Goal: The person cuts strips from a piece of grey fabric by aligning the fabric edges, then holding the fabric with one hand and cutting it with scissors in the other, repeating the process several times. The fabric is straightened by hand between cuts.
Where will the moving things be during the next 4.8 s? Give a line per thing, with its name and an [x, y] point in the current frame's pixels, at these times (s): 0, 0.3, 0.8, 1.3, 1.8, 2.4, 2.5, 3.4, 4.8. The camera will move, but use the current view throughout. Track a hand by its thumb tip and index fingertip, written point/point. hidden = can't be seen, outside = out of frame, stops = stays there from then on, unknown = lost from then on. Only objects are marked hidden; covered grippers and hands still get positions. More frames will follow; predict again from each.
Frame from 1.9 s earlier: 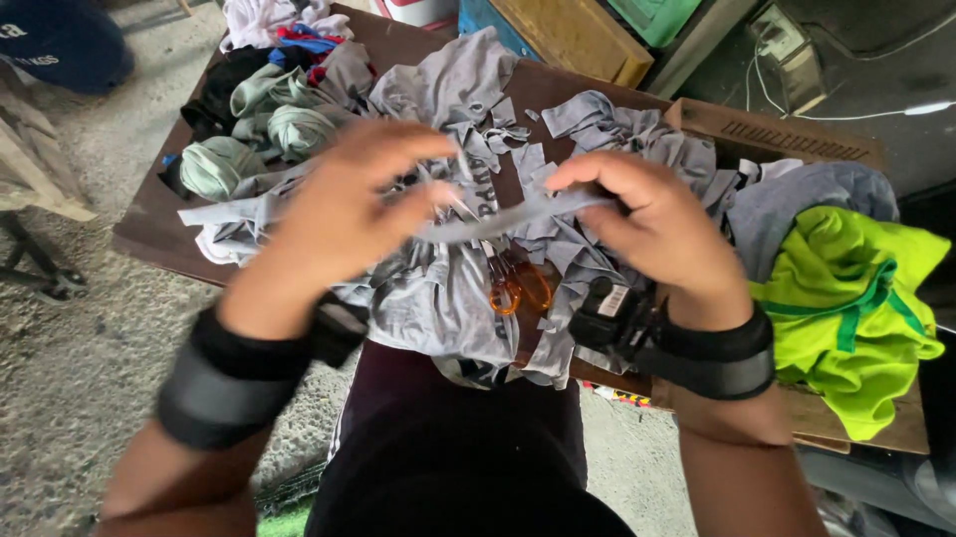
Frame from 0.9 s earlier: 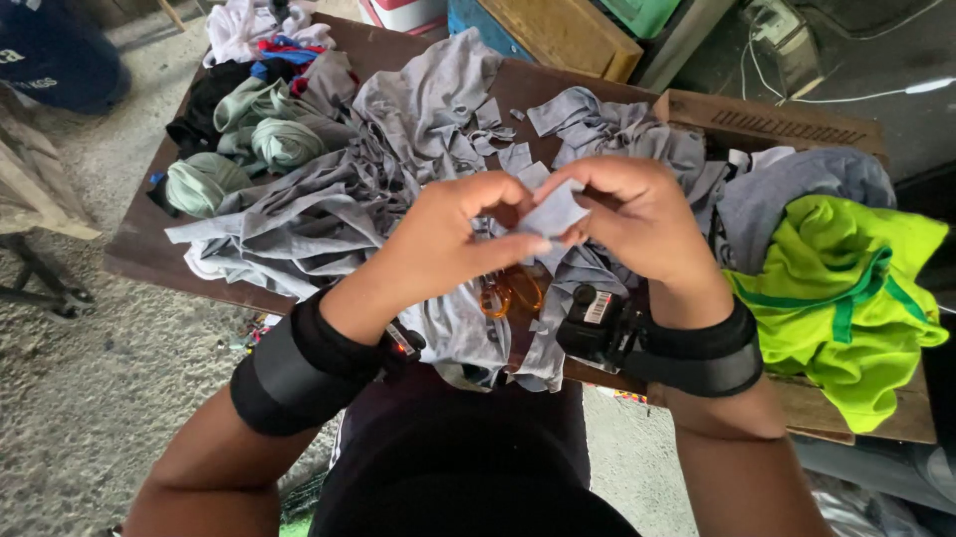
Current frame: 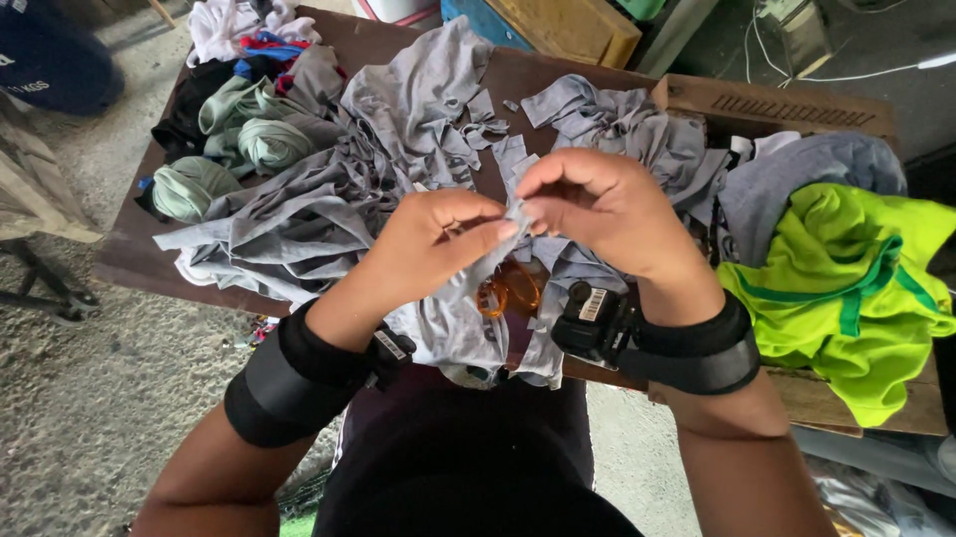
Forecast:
orange-handled scissors: [505, 279] [505, 279] [505, 279] [505, 279] [474, 246] [510, 223] [503, 223] [468, 219] [485, 224]
long grey fabric strip: [512, 227] [508, 223] [501, 222] [498, 224] [395, 211] [376, 201] [372, 198] [331, 159] [346, 139]
left hand: [506, 239]/[506, 232] [496, 234]/[492, 229] [489, 231]/[494, 227] [481, 245]/[490, 234] [394, 228]/[374, 190] [384, 227]/[373, 193] [382, 225]/[368, 187] [353, 181]/[291, 135] [357, 168]/[358, 160]
right hand: [533, 207]/[523, 193] [533, 210]/[523, 179] [515, 222]/[538, 213] [515, 207]/[522, 185] [484, 257]/[475, 234] [523, 254]/[531, 235] [530, 244]/[528, 232] [509, 286]/[488, 214] [521, 286]/[506, 224]

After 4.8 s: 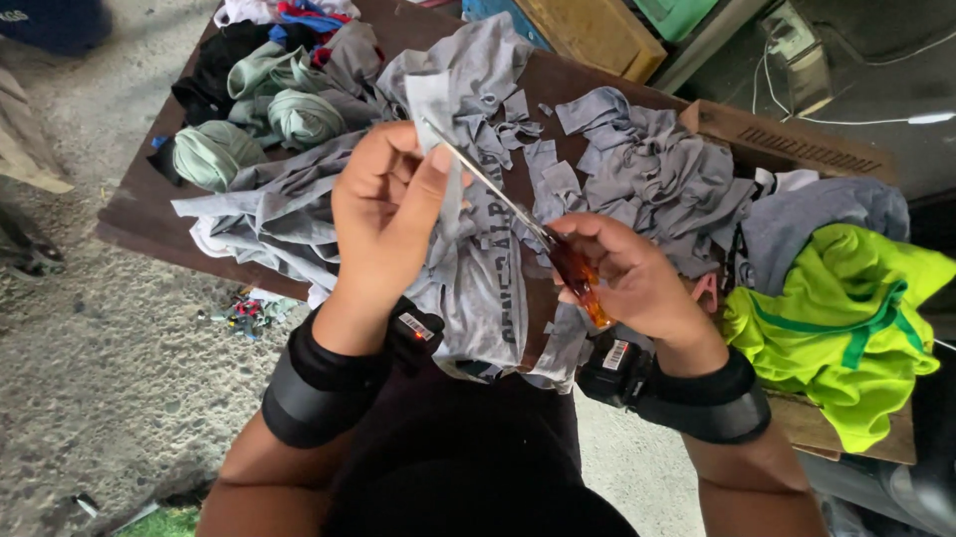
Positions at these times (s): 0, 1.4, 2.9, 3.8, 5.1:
orange-handled scissors: [535, 228] [534, 227] [524, 231] [526, 230] [522, 250]
long grey fabric strip: [435, 127] [447, 128] [453, 149] [461, 153] [440, 162]
left hand: [441, 157]/[441, 149] [450, 158]/[443, 154] [443, 157]/[436, 168] [443, 156]/[436, 167] [432, 171]/[370, 52]
right hand: [564, 293]/[556, 230] [558, 296]/[555, 231] [549, 296]/[547, 233] [553, 298]/[549, 237] [561, 318]/[541, 255]

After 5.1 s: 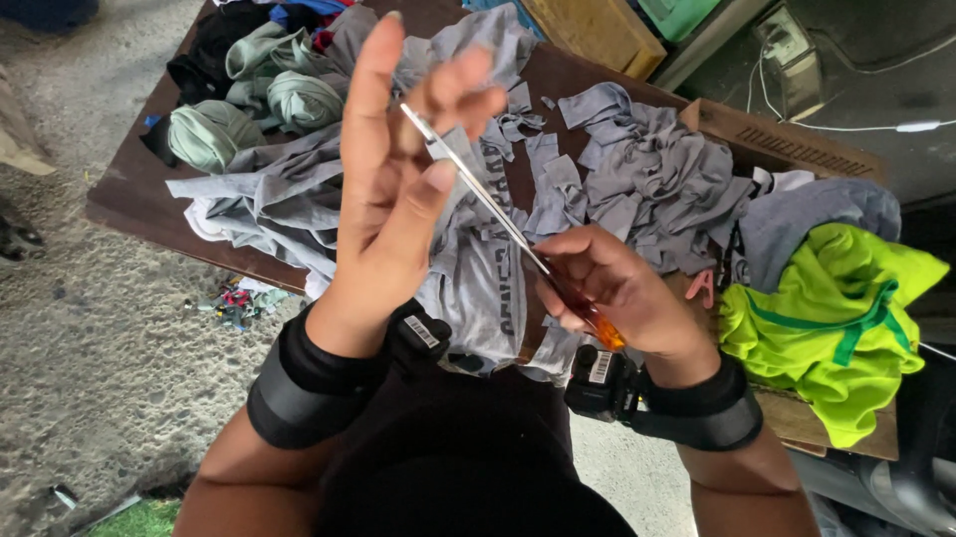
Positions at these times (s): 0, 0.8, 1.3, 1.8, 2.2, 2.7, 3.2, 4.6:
orange-handled scissors: [526, 246] [539, 257] [539, 257] [554, 195] [566, 175] [484, 135] [454, 108] [485, 247]
long grey fabric strip: [453, 152] [476, 194] [486, 202] [505, 157] [546, 200] [479, 158] [439, 125] [599, 113]
left hand: [445, 161]/[385, 36] [476, 199]/[470, 129] [485, 204]/[486, 146] [492, 145]/[505, 120] [540, 216]/[494, 221] [496, 163]/[501, 171] [450, 132]/[461, 135] [583, 155]/[565, 141]
right hand: [563, 315]/[545, 252] [579, 316]/[552, 257] [572, 332]/[552, 258] [582, 269]/[569, 214] [581, 222]/[590, 183] [553, 198]/[549, 185] [571, 216]/[563, 216] [583, 139]/[586, 91]

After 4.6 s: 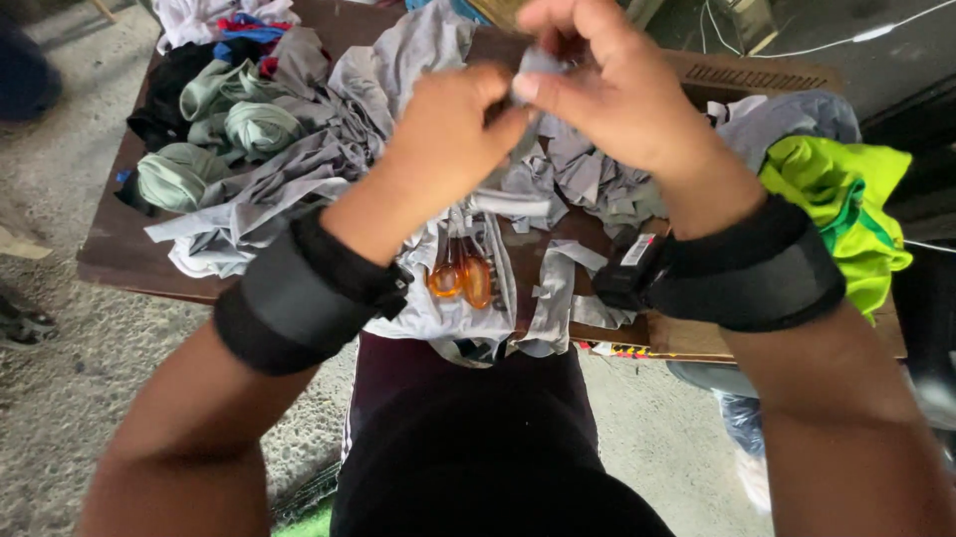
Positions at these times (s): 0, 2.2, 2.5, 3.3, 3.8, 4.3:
long grey fabric strip: [530, 82] [354, 175] [464, 208] [547, 191] [518, 211] [521, 215]
left hand: [526, 126]/[508, 117] [37, 196]/[45, 191] [351, 188]/[351, 177] [529, 211]/[530, 205] [518, 187]/[520, 197] [524, 208]/[516, 188]
right hand: [520, 110]/[511, 63] [598, 131]/[604, 125] [589, 128]/[601, 99] [581, 149]/[577, 140] [531, 188]/[543, 165] [531, 189]/[534, 178]

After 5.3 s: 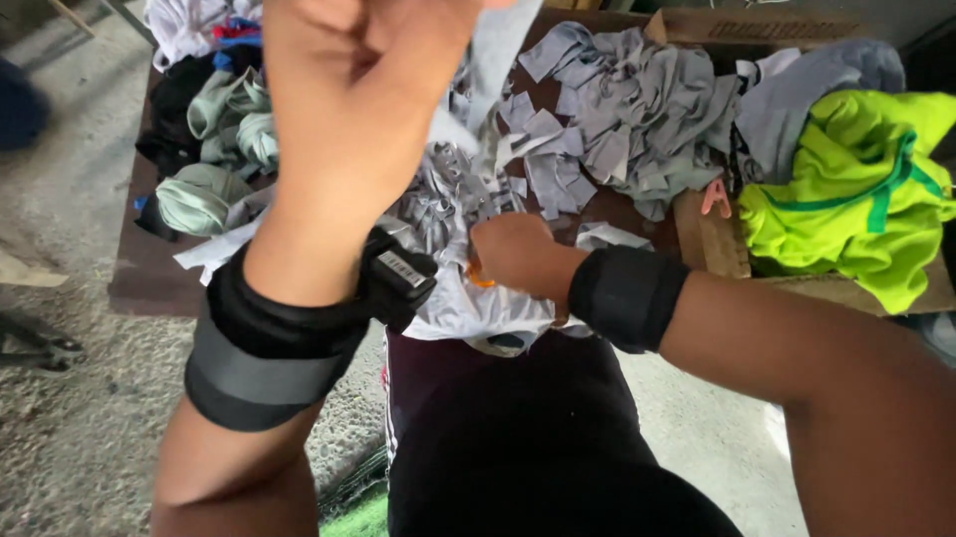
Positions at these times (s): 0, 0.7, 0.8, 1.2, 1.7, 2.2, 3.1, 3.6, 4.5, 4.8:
orange-handled scissors: [476, 268] [615, 182] [647, 133] [653, 109] [651, 138] [648, 164] [649, 202] [641, 218] [623, 228] [622, 229]
long grey fabric strip: [490, 67] [498, 95] [515, 126] [535, 166] [513, 166] [517, 177] [529, 217] [529, 234] [532, 245] [535, 245]
left hand: outside/[433, 49] [488, 17]/[491, 61] [509, 101]/[517, 106] [521, 167]/[536, 153] [504, 161]/[486, 112] [506, 180]/[488, 129] [530, 219]/[537, 195] [535, 241]/[548, 215] [551, 260]/[565, 227] [555, 260]/[570, 229]
right hand: [479, 273]/[493, 256] [638, 213]/[606, 168] [678, 167]/[650, 120] [704, 169]/[667, 88] [718, 196]/[671, 118] [717, 191]/[664, 142] [718, 219]/[653, 181] [729, 221]/[640, 196] [699, 252]/[629, 209] [698, 258]/[624, 213]

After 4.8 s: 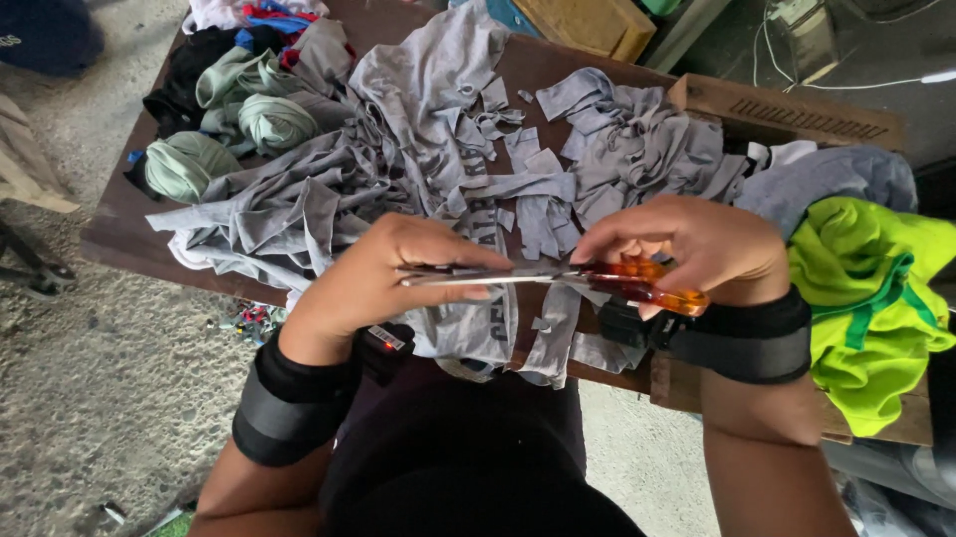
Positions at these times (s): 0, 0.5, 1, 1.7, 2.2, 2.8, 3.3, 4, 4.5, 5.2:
orange-handled scissors: [565, 274] [569, 232] [574, 171] [554, 158] [645, 139] [605, 131] [592, 129] [616, 119] [597, 124] [581, 140]
long grey fabric strip: [466, 279] [463, 220] [481, 225] [537, 241] [559, 215] [570, 206] [552, 211] [554, 210] [547, 221] [535, 231]
left hand: [484, 298]/[506, 268] [478, 239]/[465, 208] [468, 230]/[459, 229] [537, 238]/[521, 235] [504, 253]/[503, 232] [561, 232]/[556, 213] [539, 227]/[538, 221] [535, 233]/[548, 205] [536, 242]/[541, 229] [530, 239]/[531, 217]
right hand: [645, 316]/[580, 255] [637, 284]/[587, 225] [634, 235]/[598, 182] [557, 232]/[572, 144] [607, 200]/[637, 117] [587, 206]/[607, 128] [585, 214]/[595, 132] [576, 189]/[619, 110] [564, 198]/[601, 118] [552, 209]/[584, 137]

